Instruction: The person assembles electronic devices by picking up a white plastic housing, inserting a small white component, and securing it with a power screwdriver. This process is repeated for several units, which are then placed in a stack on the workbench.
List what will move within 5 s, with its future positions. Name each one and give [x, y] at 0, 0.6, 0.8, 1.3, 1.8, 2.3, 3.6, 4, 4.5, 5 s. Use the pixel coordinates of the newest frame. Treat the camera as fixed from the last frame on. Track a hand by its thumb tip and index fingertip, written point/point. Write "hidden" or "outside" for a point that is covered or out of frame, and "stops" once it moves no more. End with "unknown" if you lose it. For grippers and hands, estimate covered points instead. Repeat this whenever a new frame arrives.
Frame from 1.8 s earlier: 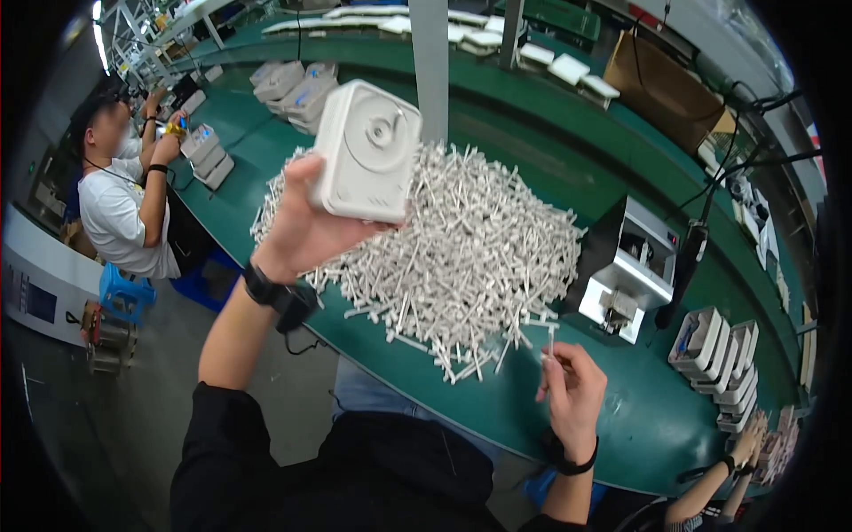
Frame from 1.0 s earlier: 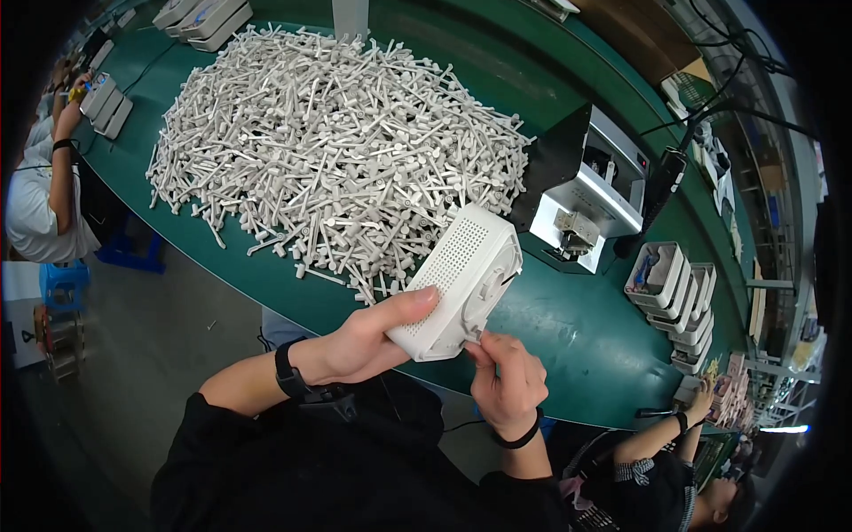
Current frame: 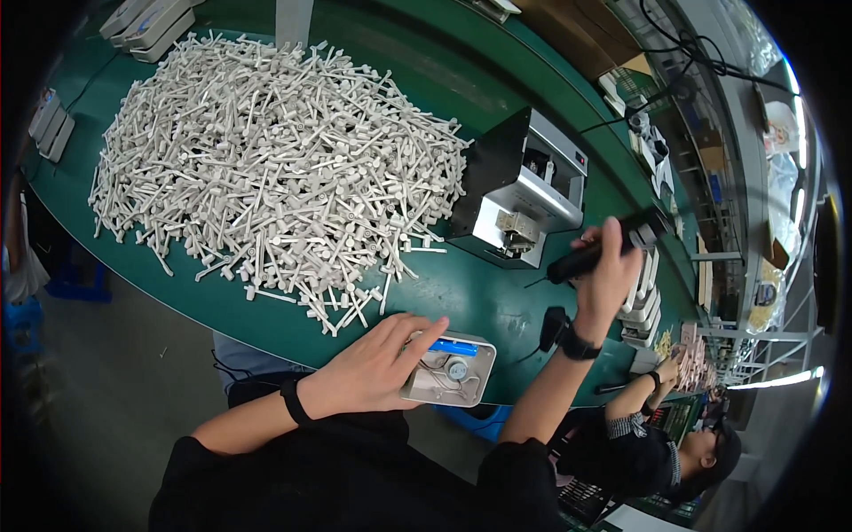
white plastic housing: [449, 368] [447, 364] [449, 363] [447, 359] [443, 362] [447, 362] [598, 269] [591, 245] [604, 249] [604, 249]
black power screwdriver: [606, 247] [621, 253] [620, 281] [542, 386] [530, 372] [539, 370] [592, 201] stops
left hand: [424, 394]/[444, 319] [427, 392]/[432, 304] [427, 396]/[430, 299] [425, 395]/[430, 293] [428, 394]/[435, 297] [431, 397]/[441, 302] [460, 438]/[486, 392] [357, 400]/[379, 344] [242, 12]/[231, 10] [245, 10]/[240, 5]
right hand: [605, 214]/[608, 212] [649, 223]/[652, 219] [652, 248]/[654, 244] [542, 412]/[560, 375] [529, 378]/[541, 356] [559, 407]/[568, 354] [589, 288]/[603, 280] [587, 273]/[604, 274] [560, 296]/[560, 297] [407, 319]/[392, 303]

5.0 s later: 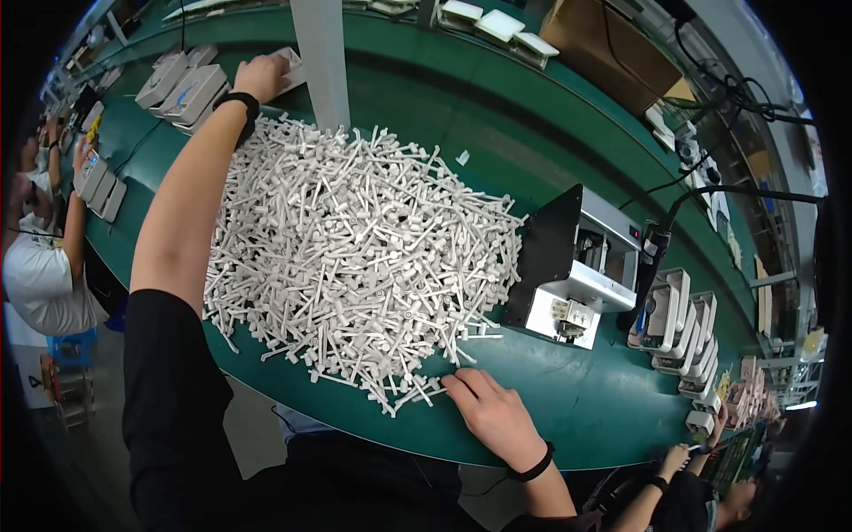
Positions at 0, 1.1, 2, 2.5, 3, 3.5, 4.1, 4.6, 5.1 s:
white plastic housing: [286, 69] [460, 467] [486, 410] [502, 434] [501, 415] [499, 412] [501, 411] [510, 436] [541, 428]
black power screwdriver: [646, 273] [646, 273] [639, 285] [684, 407] [654, 424] [589, 500] [578, 492] [672, 314] [645, 253]
small white plastic arm: [429, 394] [430, 434] hidden hidden hidden hidden hidden hidden hidden
left hand: [285, 80]/[279, 74] [379, 439]/[419, 409] [515, 460]/[521, 446] [476, 454]/[520, 395] [477, 435]/[509, 376] [473, 436]/[499, 375] [477, 435]/[504, 374] [484, 455]/[519, 395] [502, 442]/[556, 445]
right hand: [464, 396]/[450, 383] [415, 456]/[432, 461] [638, 268]/[647, 252] [720, 402]/[715, 360] [702, 429]/[699, 371] outside/[601, 487] [557, 527]/[569, 465] [688, 289]/[685, 269] [583, 435]/[585, 399]

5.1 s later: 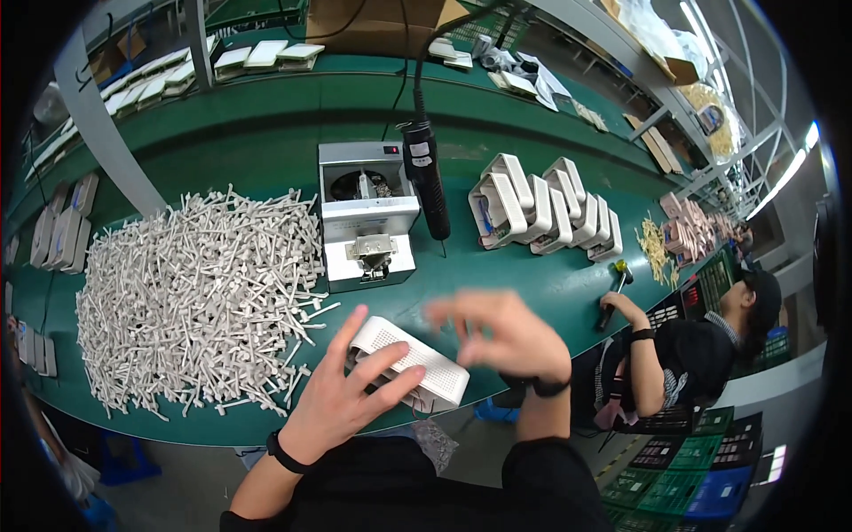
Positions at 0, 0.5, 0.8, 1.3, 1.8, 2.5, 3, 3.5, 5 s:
white plastic housing: [406, 363] [496, 284] [474, 207] [482, 200] [513, 206] [506, 203] stops
white plastic housing: [83, 194] [83, 194] [83, 194] [83, 194] [83, 194] [108, 180] [127, 176] [35, 269] [398, 405]
small white plastic arm: hidden hidden hidden hidden hidden [317, 313] [327, 328] [308, 371] hidden
left hand: [392, 394]/[421, 371] [435, 403]/[465, 365] [382, 433]/[392, 384] [348, 434]/[347, 393] [85, 319]/[76, 299] [115, 193]/[107, 182] [141, 185]/[108, 171] unknown
right hand: [451, 349]/[432, 315] [517, 311]/[525, 281] [479, 206]/[489, 187] [495, 201]/[504, 187] [528, 200]/[537, 186] [326, 334]/[317, 319] [342, 335]/[337, 328] [318, 373]/[303, 363] [439, 141]/[451, 130]

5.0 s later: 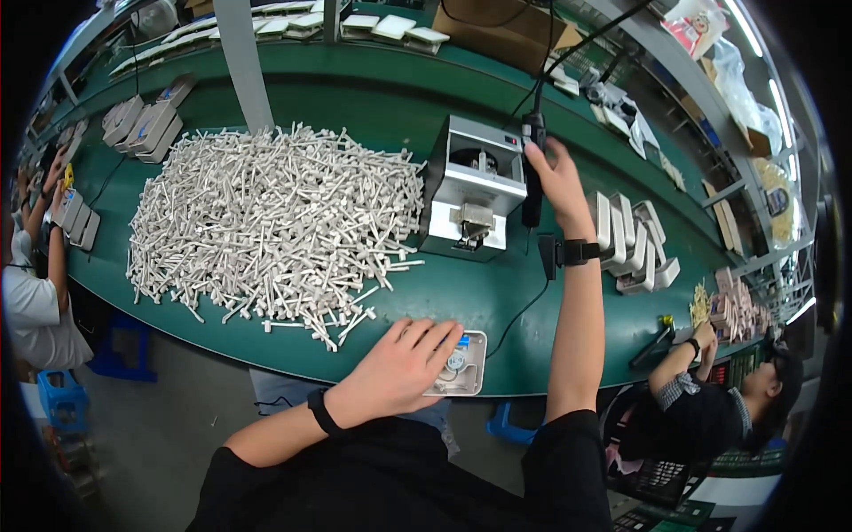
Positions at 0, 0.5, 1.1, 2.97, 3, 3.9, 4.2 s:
white plastic housing: [455, 363] [437, 350] [431, 340] [454, 301] [460, 307] [598, 286] [598, 286]
black power screwdriver: [534, 170] [567, 202] [468, 280] [531, 164] stops
left hand: [440, 394]/[461, 328] [429, 396]/[415, 318] [432, 391]/[412, 312] [470, 352]/[461, 306] [480, 356]/[464, 306] [68, 185]/[57, 186] [70, 191]/[59, 199]
right hand: [545, 144]/[556, 140] [586, 172]/[588, 158] [547, 306]/[543, 270] [479, 353]/[502, 311] [465, 373]/[495, 330] [468, 320]/[460, 305] [385, 325]/[377, 310]

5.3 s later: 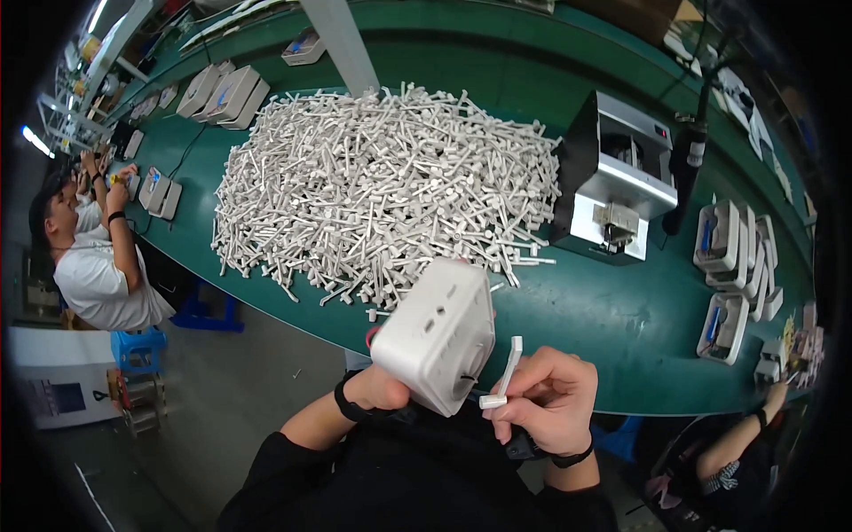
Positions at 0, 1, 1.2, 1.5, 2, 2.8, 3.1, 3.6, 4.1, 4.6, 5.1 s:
white plastic housing: [437, 335] [434, 350] [448, 346] [552, 396] [566, 347] [564, 349] [557, 344] [557, 351] [563, 354] [554, 355] [546, 348]
black power screwdriver: [684, 173] [684, 173] [684, 173] [684, 173] [692, 191] [705, 260] [681, 429] [655, 428] [637, 427] [753, 317] [679, 176]
small white plastic arm: [506, 375] [467, 375] [479, 374] hidden hidden hidden hidden hidden hidden hidden hidden
left hand: [391, 384]/[462, 276] [412, 460]/[439, 270] [438, 430]/[455, 267] [543, 457]/[574, 326] [563, 386]/[581, 301] [544, 378]/[550, 305] [543, 375]/[555, 301] [539, 380]/[558, 310] [538, 379]/[558, 306] [532, 386]/[564, 317] [526, 376]/[573, 337]
right hand: [490, 401]/[497, 392] [460, 400]/[475, 403] [468, 397]/[493, 397] [569, 391]/[591, 390] [673, 167]/[679, 154] [720, 240]/[723, 210] [658, 521]/[694, 421] [630, 492]/[638, 429] [610, 486]/[621, 429] [771, 331]/[768, 266] [604, 363]/[616, 290]

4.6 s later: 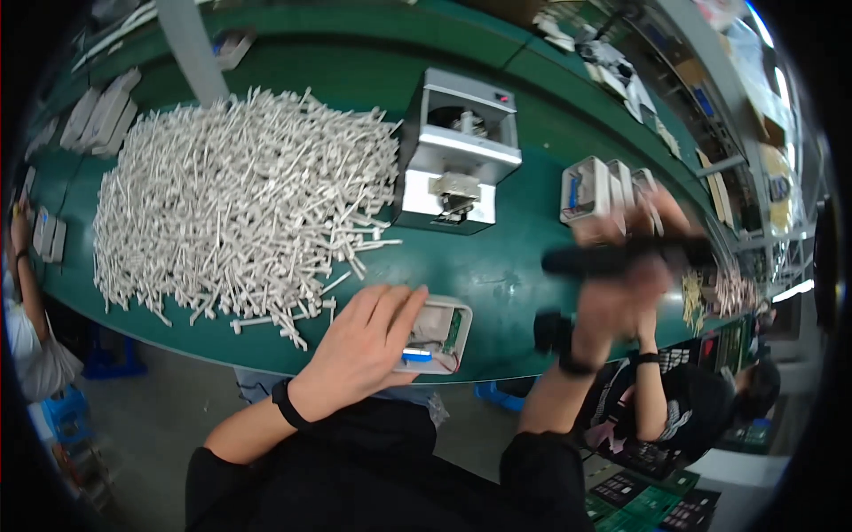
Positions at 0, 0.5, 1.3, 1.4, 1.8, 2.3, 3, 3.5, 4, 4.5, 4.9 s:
white plastic housing: [430, 335] [413, 329] [582, 272] stops
white plastic housing: [233, 51] [233, 51] [246, 37] [255, 36] [309, 32] [228, 102] [189, 291] [237, 352] [364, 347] [345, 339] [333, 330]
black power screwdriver: [626, 257] [523, 137] [523, 137] [523, 137] [523, 137] [523, 137] [523, 137] [523, 137] [609, 199] [529, 197] [338, 345]
left hand: [409, 368]/[418, 295] [395, 359]/[424, 312] [268, 57]/[261, 50] [274, 53]/[270, 44] [301, 8]/[310, 18] [176, 88]/[237, 74] [253, 305]/[324, 252] [355, 381]/[366, 265] [393, 394]/[378, 306] [397, 392]/[367, 298] [394, 391]/[365, 294]
right hand: [653, 267]/[638, 205] [465, 332]/[463, 258] [533, 283]/[543, 269] [413, 310]/[403, 297] [361, 316]/[342, 302] [353, 320]/[341, 313] [355, 332]/[360, 323] [567, 174]/[557, 166] [621, 161]/[625, 160] [569, 144]/[570, 145] [431, 413]/[465, 360]

